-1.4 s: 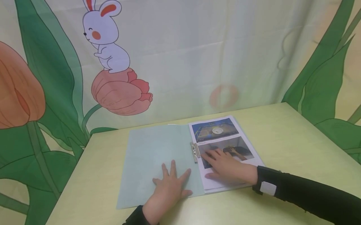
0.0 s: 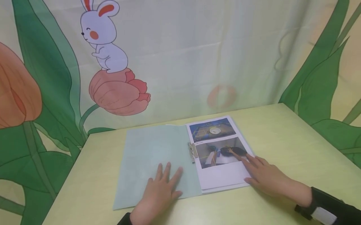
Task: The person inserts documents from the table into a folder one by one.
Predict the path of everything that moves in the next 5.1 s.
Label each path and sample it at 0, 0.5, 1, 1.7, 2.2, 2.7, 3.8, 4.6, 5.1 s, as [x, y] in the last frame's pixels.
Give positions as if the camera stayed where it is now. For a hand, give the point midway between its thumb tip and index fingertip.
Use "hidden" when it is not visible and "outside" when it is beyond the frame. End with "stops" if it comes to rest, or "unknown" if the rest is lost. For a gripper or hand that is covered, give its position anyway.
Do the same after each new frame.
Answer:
light blue folder with metal clip: [186, 161] [186, 161] [186, 161] [186, 161] [186, 161] [184, 160] [194, 153] [209, 142] [216, 144]
left hand: [181, 177] [168, 181] [144, 180] [128, 182] [128, 181] [121, 171] [171, 156] [206, 161] [215, 164]
right hand: [240, 166] [243, 167] [243, 167] [243, 166] [243, 166] [243, 166] [241, 159] [244, 152] [251, 142]

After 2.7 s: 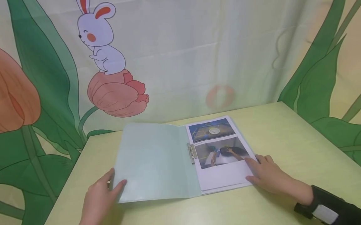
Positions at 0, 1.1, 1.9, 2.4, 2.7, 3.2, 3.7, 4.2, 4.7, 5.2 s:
light blue folder with metal clip: [184, 161] [193, 154] [208, 142] [216, 144] [216, 146] [214, 149] [213, 151] [213, 151] [212, 150] [208, 145]
left hand: [121, 173] [170, 157] [205, 161] [215, 165] [218, 167] unknown
right hand: [242, 166] [241, 158] [243, 152] [250, 141] [249, 143] [237, 160] [230, 167] [229, 170] [228, 168] [224, 163]

